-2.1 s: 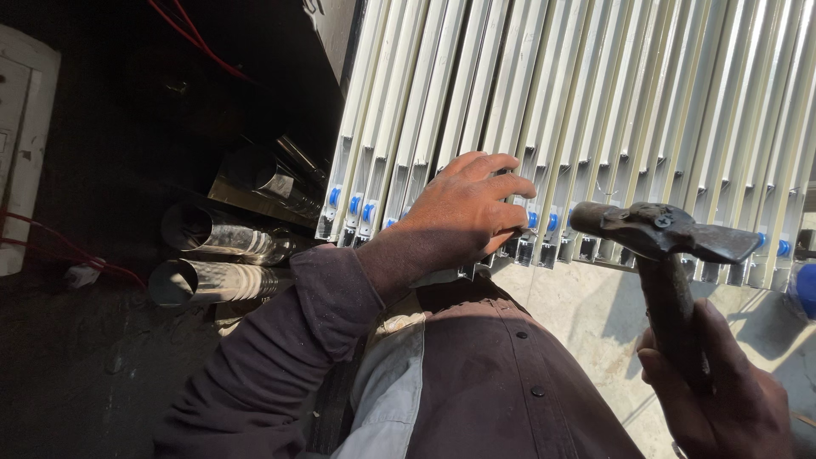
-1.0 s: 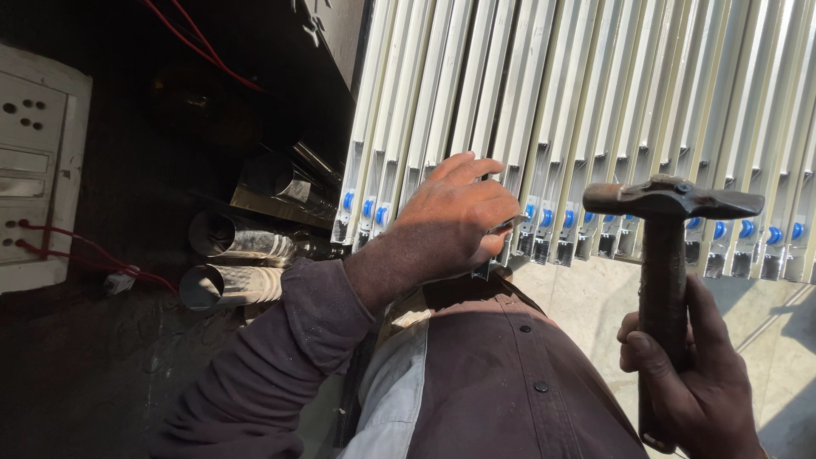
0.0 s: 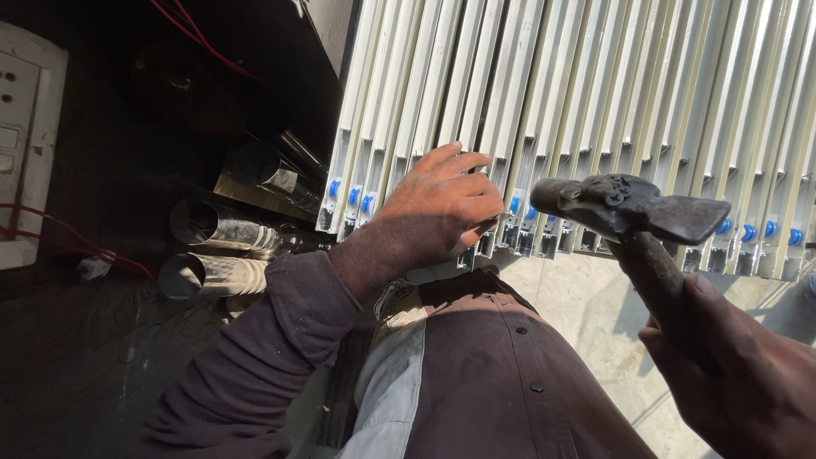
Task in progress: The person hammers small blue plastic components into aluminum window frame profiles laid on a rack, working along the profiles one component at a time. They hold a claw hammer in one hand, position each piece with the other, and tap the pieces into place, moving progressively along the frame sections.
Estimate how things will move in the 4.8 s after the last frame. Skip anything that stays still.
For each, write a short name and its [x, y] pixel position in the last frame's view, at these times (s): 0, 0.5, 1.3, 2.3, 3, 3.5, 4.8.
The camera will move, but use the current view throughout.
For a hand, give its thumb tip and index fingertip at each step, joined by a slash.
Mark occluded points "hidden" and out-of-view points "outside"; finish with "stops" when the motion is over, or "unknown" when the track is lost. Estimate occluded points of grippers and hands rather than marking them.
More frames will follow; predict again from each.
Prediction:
hammer with wooden handle: [644, 255] [582, 245] [655, 241] [630, 243] [607, 256] [565, 262] [621, 243]
small flat metal chisel: [485, 227] [488, 222] [478, 207] [473, 226] [481, 235] [475, 237] [467, 210]
left hand: [484, 231]/[493, 217] [495, 220]/[493, 215] [480, 228]/[475, 208] [479, 242]/[468, 229] [483, 236]/[480, 233] [479, 230]/[477, 232] [464, 229]/[465, 210]
right hand: [635, 341]/[682, 272] [617, 345]/[630, 262] [639, 327]/[679, 259] [630, 335]/[664, 253] [623, 345]/[649, 278] [610, 352]/[606, 283] [609, 329]/[645, 254]

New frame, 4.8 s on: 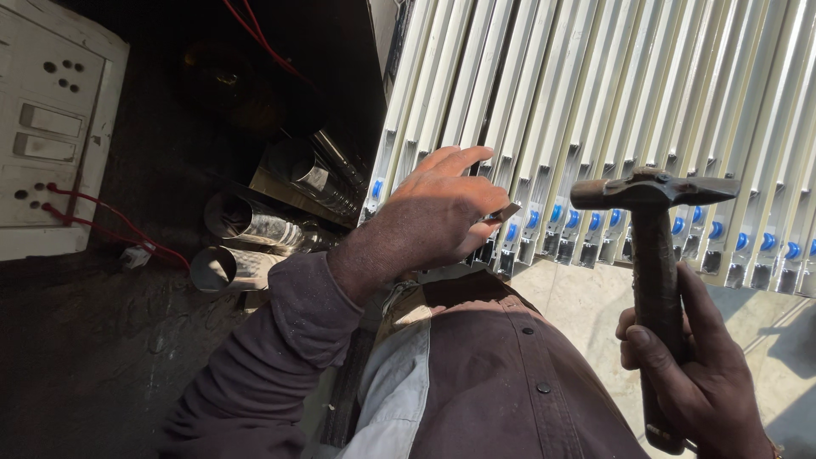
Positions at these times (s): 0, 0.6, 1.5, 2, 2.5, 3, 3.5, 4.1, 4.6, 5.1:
hammer with wooden handle: [653, 255] [652, 253] [612, 254] [587, 244] [654, 239] [671, 261] [628, 256] [618, 247] [671, 269] [659, 269]
small flat metal chisel: [500, 215] [502, 218] [488, 219] [488, 221] [500, 222] [513, 229] [512, 230] [507, 227] [505, 197] [522, 204]
left hand: [496, 234]/[499, 215] [491, 240]/[501, 223] [493, 233]/[488, 221] [496, 232]/[497, 218] [506, 236]/[498, 222] [511, 235]/[513, 223] [507, 231]/[505, 225] [507, 232]/[501, 224] [502, 219]/[500, 206] [516, 215]/[517, 202]
right hand: [638, 341]/[677, 267] [636, 338]/[675, 262] [636, 349]/[658, 271] [639, 344]/[639, 264] [661, 333]/[699, 263] [672, 336]/[723, 279] [667, 353]/[681, 290] [651, 347]/[670, 271] [632, 343]/[677, 286] [623, 346]/[665, 285]

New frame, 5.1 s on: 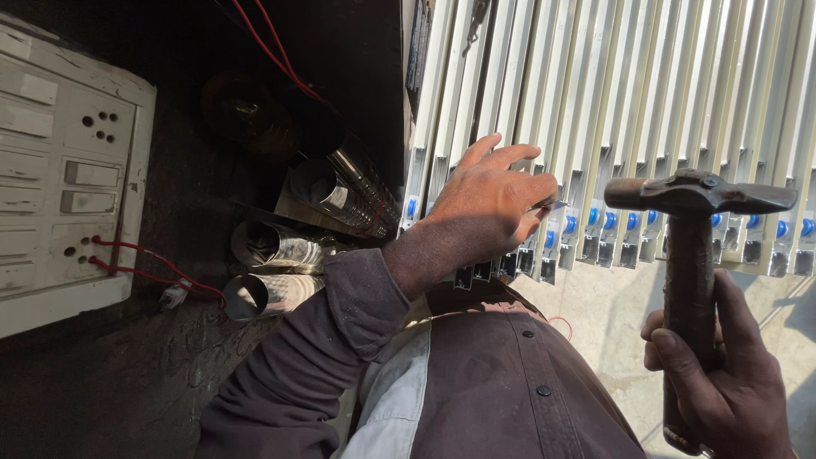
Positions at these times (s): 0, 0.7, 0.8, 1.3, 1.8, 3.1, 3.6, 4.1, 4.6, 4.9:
hammer with wooden handle: [690, 259] [669, 251] [683, 261] [701, 264] [689, 269] [690, 299] [673, 283] [643, 274] [623, 262] [622, 258]
small flat metal chisel: [547, 207] [545, 212] [548, 212] [547, 217] [535, 243] [546, 228] [516, 232] stops
left hand: [542, 217]/[543, 204] [534, 222]/[536, 215] [535, 218]/[538, 211] [546, 228]/[542, 217] [525, 253]/[543, 240] [544, 245]/[546, 233] [511, 241]/[516, 229] [511, 244]/[517, 229] [517, 241]/[520, 226] [516, 238]/[519, 227]
right hand: [660, 339]/[696, 275] [666, 340]/[717, 268] [658, 344]/[699, 271] [678, 348]/[745, 280] [664, 356]/[717, 291] [654, 376]/[694, 314] [639, 359]/[677, 297] [635, 359]/[674, 288] [635, 353]/[670, 279] [658, 355]/[687, 282]

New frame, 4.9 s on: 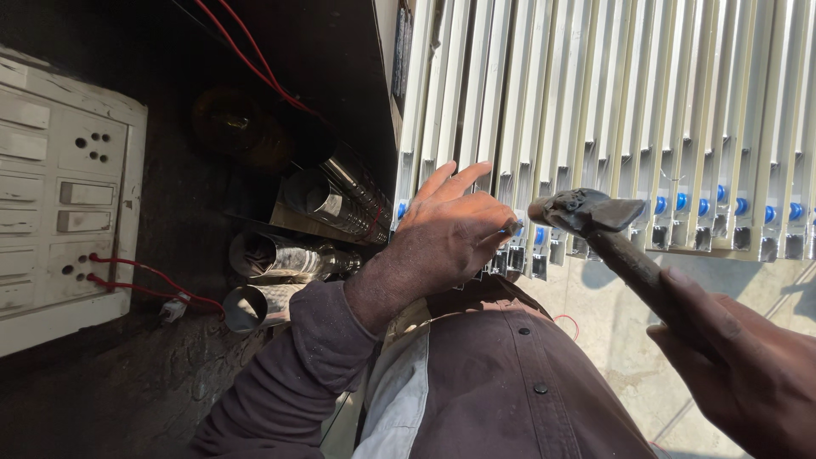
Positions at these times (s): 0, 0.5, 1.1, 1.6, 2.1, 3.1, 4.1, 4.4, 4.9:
hammer with wooden handle: [616, 251] [658, 272] [637, 273] [640, 260] [631, 259] [692, 303] [576, 420] [545, 450] [533, 404]
small flat metal chisel: [505, 231] [509, 235] [507, 237] [503, 236] [500, 244] [493, 247] [425, 320] [443, 296] [450, 243]
left hand: [509, 237]/[511, 226] [503, 244]/[510, 234] [501, 240]/[507, 231] [510, 245]/[511, 234] [509, 249]/[504, 242] [510, 248]/[508, 240] [431, 319]/[429, 309] [450, 299]/[444, 286] [469, 245]/[467, 228]
right hand: [658, 347]/[680, 272] [665, 352]/[713, 299] [643, 355]/[682, 283] [649, 353]/[687, 275] [641, 351]/[674, 274] [658, 372]/[719, 323] unknown

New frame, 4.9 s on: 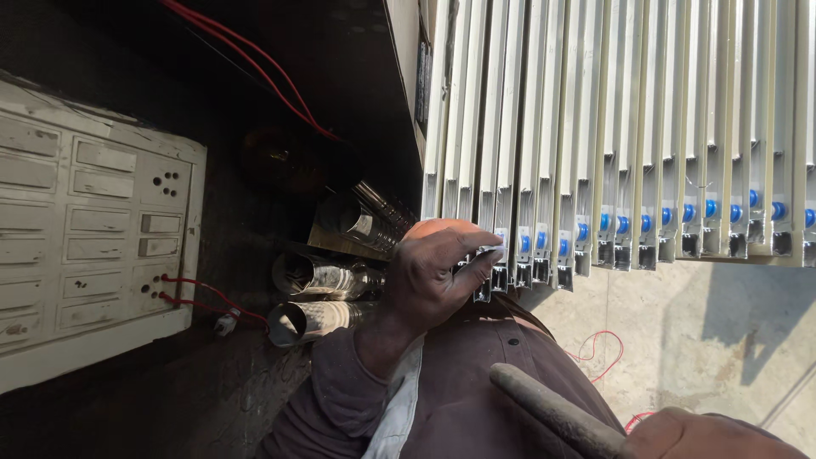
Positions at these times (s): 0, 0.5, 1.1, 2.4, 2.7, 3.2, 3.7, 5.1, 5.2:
hammer with wooden handle: [567, 416] [746, 383] [715, 364] [705, 281] [627, 272] [602, 272] [636, 276] [610, 304] [607, 303]
small flat metal chisel: [476, 256] [504, 230] [507, 234] [505, 256] [503, 259] [510, 263] [512, 262] hidden hidden
left hand: [495, 258]/[492, 241] [510, 236]/[504, 227] [518, 239]/[514, 230] [516, 262]/[514, 246] [519, 260]/[515, 247] [524, 262]/[526, 244] [525, 264]/[525, 247] [510, 266]/[511, 255] [510, 265]/[513, 254]
right hand: outside/[703, 423] [660, 369]/[658, 325] [631, 357]/[627, 314] [680, 335]/[693, 276] [660, 326]/[654, 265] [665, 338]/[619, 268] [673, 338]/[646, 267] [642, 369]/[619, 298] [640, 365]/[609, 294]

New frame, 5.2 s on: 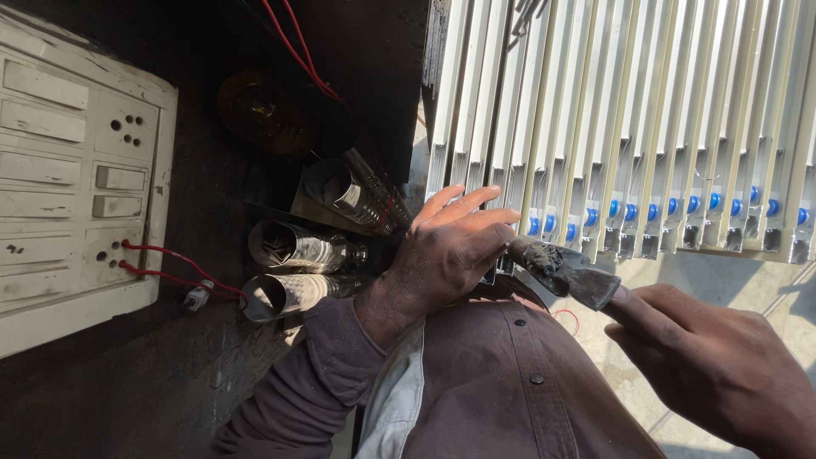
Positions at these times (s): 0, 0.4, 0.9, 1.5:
hammer with wooden handle: [597, 289] [604, 295] [594, 283] [595, 263]
right hand: [621, 350]/[603, 281] [635, 337]/[620, 287] [633, 344]/[610, 282] [624, 330]/[612, 256]

